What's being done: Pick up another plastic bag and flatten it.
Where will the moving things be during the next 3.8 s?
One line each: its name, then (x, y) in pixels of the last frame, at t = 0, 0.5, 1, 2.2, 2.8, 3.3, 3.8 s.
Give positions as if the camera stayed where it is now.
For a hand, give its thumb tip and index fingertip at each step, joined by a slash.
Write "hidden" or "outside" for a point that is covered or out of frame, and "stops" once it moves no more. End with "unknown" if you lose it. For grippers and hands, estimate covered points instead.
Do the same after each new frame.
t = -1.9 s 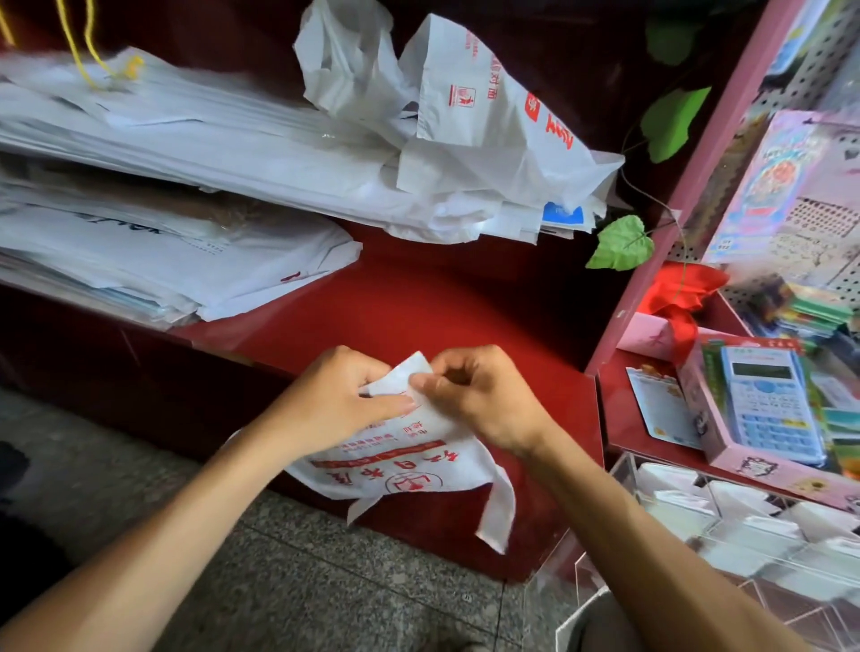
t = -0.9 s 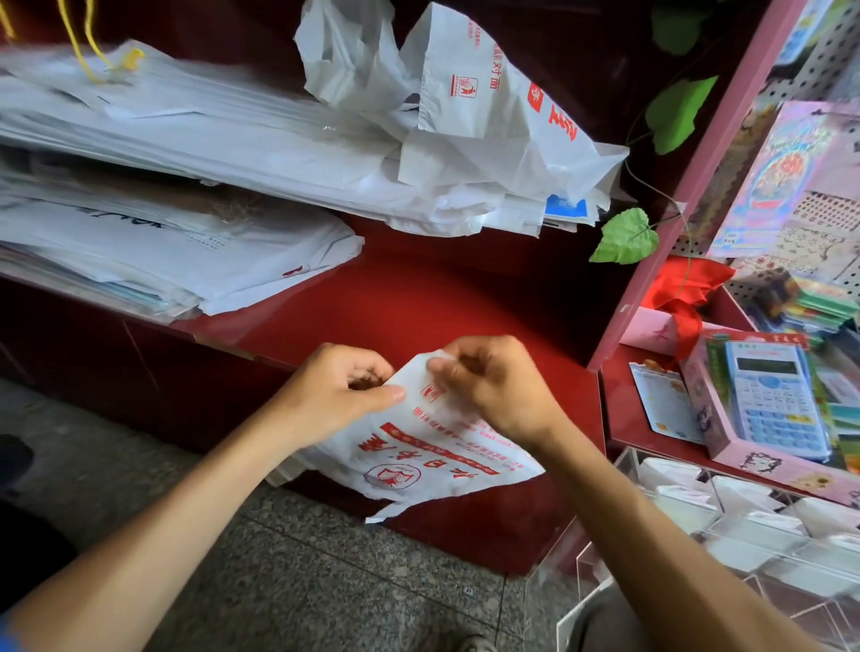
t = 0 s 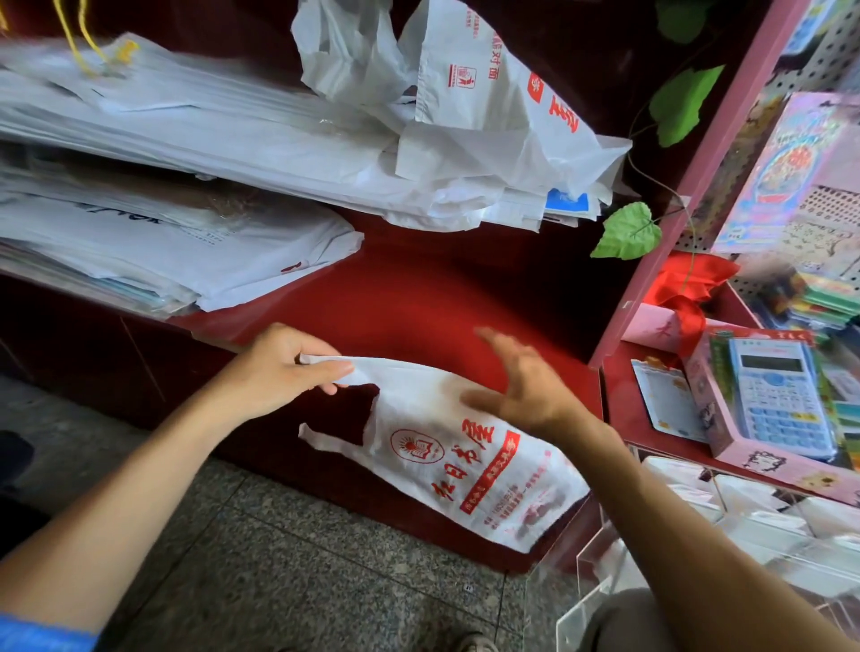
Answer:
white plastic bag with red print: (464, 457) (463, 412) (466, 431) (470, 379) (460, 348) (468, 354) (465, 356)
left hand: (350, 364)/(352, 371) (329, 343)/(324, 333) (401, 376)/(380, 367) (486, 395)/(443, 409) (438, 392)/(439, 400) (388, 366)/(391, 373) (382, 352)/(363, 374)
right hand: (464, 400)/(474, 341) (516, 371)/(506, 376) (524, 375)/(515, 386) (501, 400)/(498, 377) (487, 441)/(483, 385) (528, 393)/(538, 405) (547, 369)/(551, 395)

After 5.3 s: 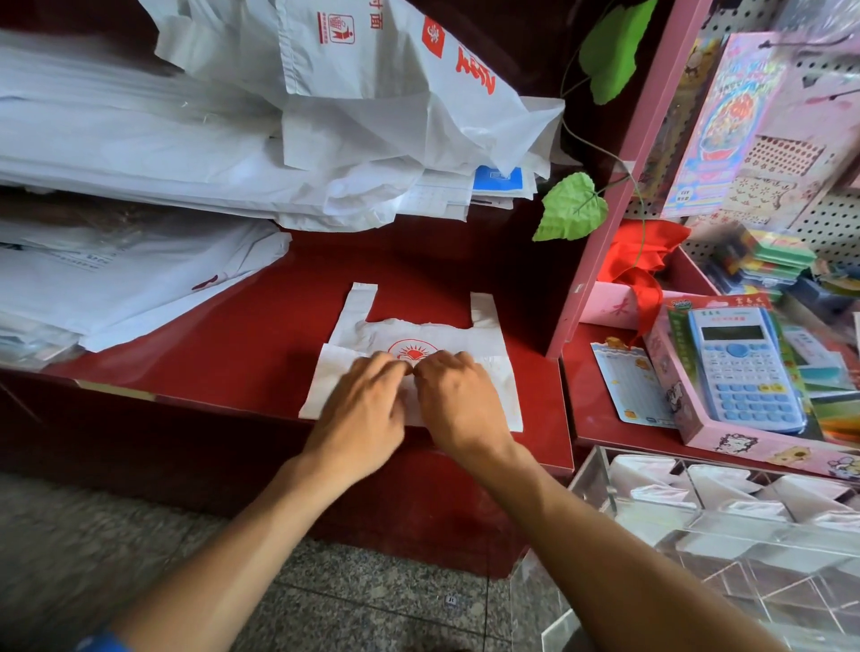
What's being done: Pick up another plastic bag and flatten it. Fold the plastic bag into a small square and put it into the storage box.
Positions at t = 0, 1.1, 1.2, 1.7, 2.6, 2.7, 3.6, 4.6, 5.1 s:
white plastic bag with red print: (414, 370) (412, 390) (409, 395) (405, 385) (407, 391) (403, 398) (409, 383) (406, 392) (413, 391)
left hand: (389, 402)/(405, 379) (357, 457)/(340, 370) (319, 451)/(329, 382) (312, 399)/(297, 419) (330, 450)/(334, 390) (311, 444)/(322, 388) (324, 416)/(305, 353) (358, 370)/(350, 357) (335, 384)/(320, 403)
right hand: (427, 385)/(427, 394) (458, 468)/(483, 375) (465, 473)/(482, 380) (508, 403)/(524, 430) (470, 432)/(479, 374) (463, 450)/(478, 378) (507, 398)/(511, 382) (446, 373)/(439, 360) (444, 393)/(444, 362)

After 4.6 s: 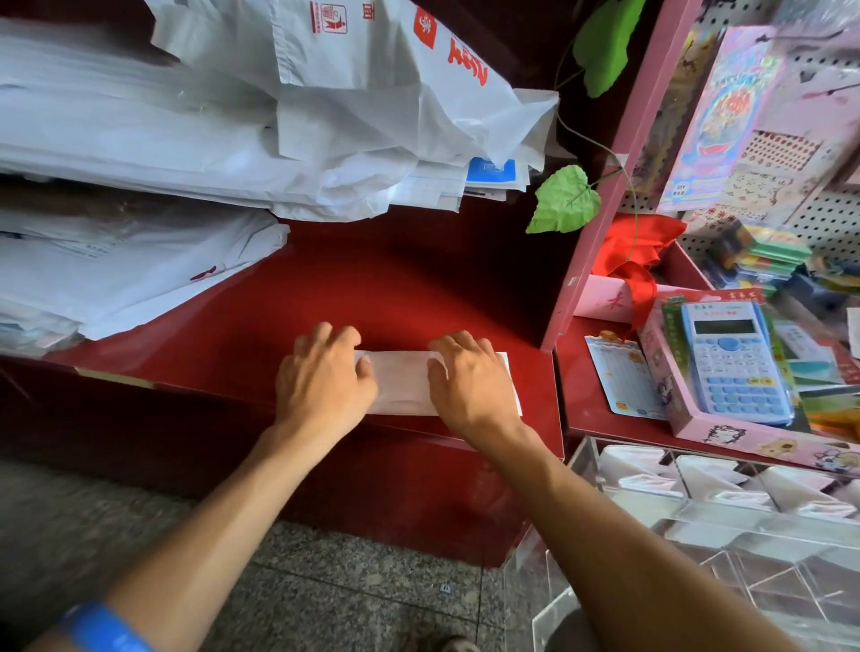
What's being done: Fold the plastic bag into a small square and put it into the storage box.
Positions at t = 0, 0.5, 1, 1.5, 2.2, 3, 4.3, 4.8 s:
white plastic bag with red print: (400, 382) (407, 381) (429, 381) (425, 383) (425, 394) (398, 387) (434, 370) (437, 376)
left hand: (353, 359)/(345, 347) (330, 373)/(316, 392) (350, 374)/(343, 380) (395, 367)/(406, 336) (396, 440)/(376, 356) (334, 392)/(332, 399) (396, 415)/(407, 404) (406, 385)/(395, 410)
right hand: (439, 363)/(433, 350) (438, 383)/(439, 353) (467, 378)/(465, 356) (438, 381)/(437, 352) (458, 449)/(483, 366) (495, 340)/(511, 328) (452, 414)/(448, 419) (462, 388)/(483, 410)

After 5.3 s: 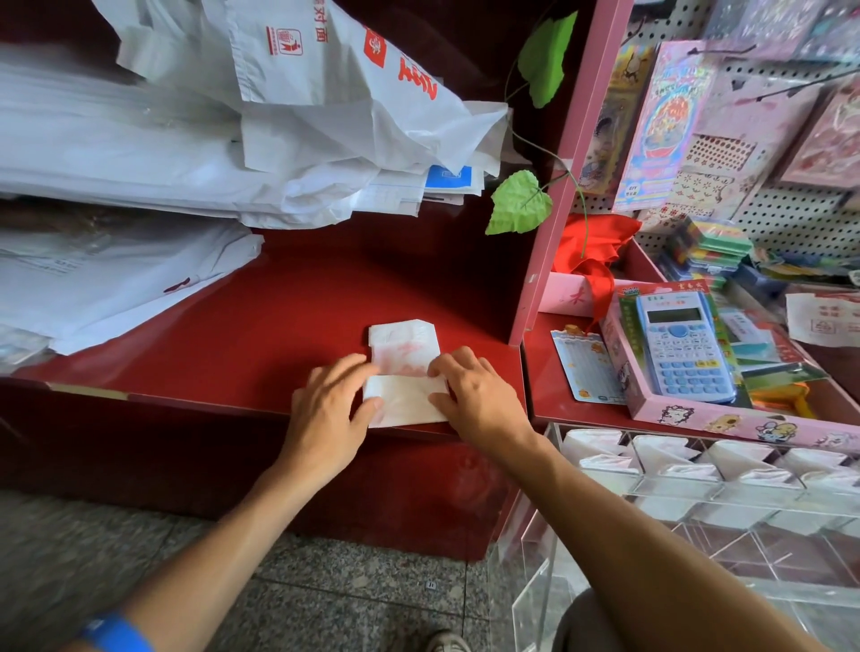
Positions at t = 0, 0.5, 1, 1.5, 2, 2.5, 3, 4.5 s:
white plastic bag with red print: (404, 376) (405, 379) (409, 381) (415, 386) (420, 395) (426, 387) (426, 396) (583, 431)
left hand: (381, 396)/(377, 375) (402, 438)/(392, 381) (382, 395)/(373, 414) (392, 393)/(394, 384) (405, 427)/(406, 408) (393, 394)/(389, 381) (407, 398)/(407, 387) (564, 458)/(541, 453)
right hand: (431, 390)/(432, 372) (427, 408)/(423, 377) (435, 395)/(442, 407) (445, 400)/(440, 361) (439, 427)/(434, 387) (455, 397)/(455, 387) (468, 391)/(453, 356) (622, 440)/(623, 434)

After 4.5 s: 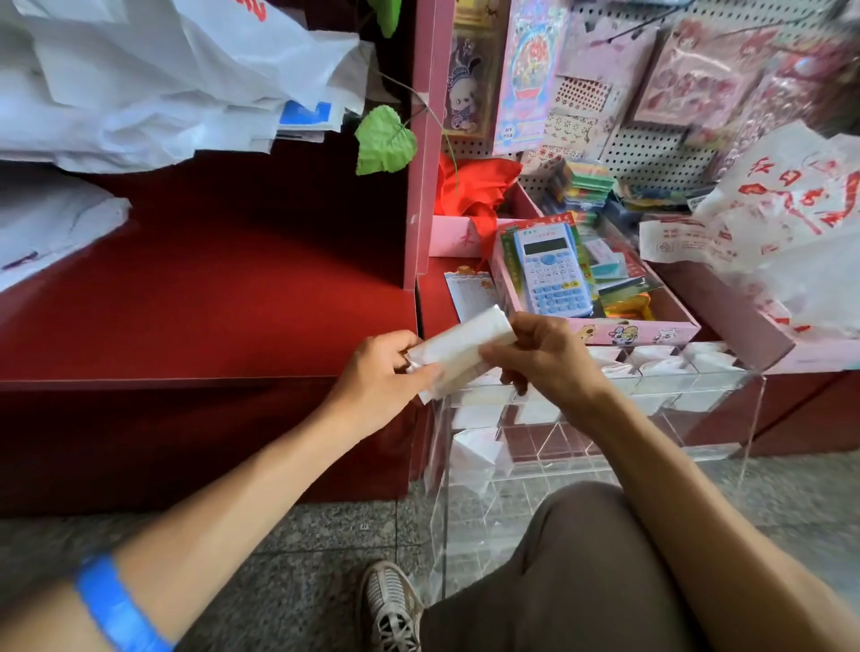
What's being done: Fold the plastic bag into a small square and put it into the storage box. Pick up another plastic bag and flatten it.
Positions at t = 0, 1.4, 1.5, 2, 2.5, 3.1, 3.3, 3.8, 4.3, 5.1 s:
white plastic bag with red print: (460, 352) (469, 373) (474, 376) (498, 431) (491, 441) (478, 451) (478, 451) (478, 451) hidden hidden
white plastic bag with red print: (188, 40) (188, 40) (188, 40) (188, 40) (188, 40) (188, 40) (188, 40) (188, 40) outside (208, 417)
left hand: (443, 377)/(424, 376) (458, 386)/(451, 385) (456, 392)/(451, 380) (446, 412)/(447, 398) (450, 437)/(454, 365) (447, 431)/(454, 355) (419, 385)/(423, 327) (277, 355)/(267, 301) (174, 362)/(165, 310) (73, 326)/(62, 291)
right hand: (489, 353)/(490, 347) (474, 407)/(486, 398) (486, 408)/(495, 400) (541, 441)/(538, 444) (522, 431)/(510, 416) (507, 424)/(497, 428) (480, 400)/(469, 403) (311, 230)/(295, 193) (210, 157)/(203, 110) (215, 325)/(217, 324)

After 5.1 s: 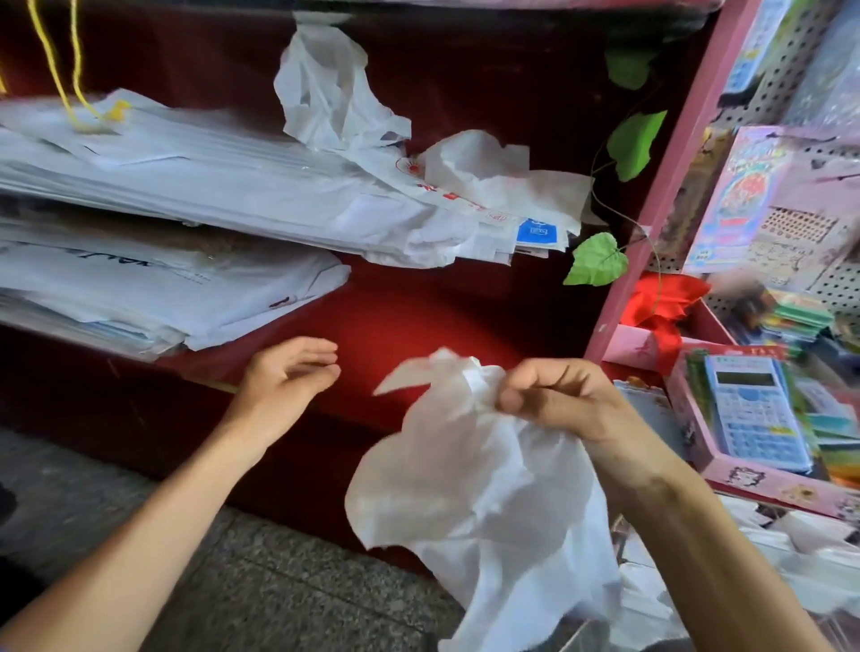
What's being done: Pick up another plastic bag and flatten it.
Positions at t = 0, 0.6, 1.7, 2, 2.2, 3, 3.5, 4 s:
white plastic bag with red print: (490, 497) (511, 497) (395, 417) (389, 419) (395, 425) (370, 435) (378, 437) (375, 465)
left hand: (340, 372)/(343, 346) (414, 438)/(423, 398) (314, 334)/(313, 354) (311, 340)/(309, 358) (318, 340)/(318, 356) (291, 337)/(291, 346) (296, 348)/(296, 360) (303, 385)/(299, 372)
right hand: (502, 419)/(506, 420) (550, 442)/(503, 409) (471, 505)/(476, 466) (501, 443)/(499, 425) (494, 467)/(489, 436) (592, 394)/(590, 398) (577, 382)/(559, 398) (455, 450)/(442, 445)

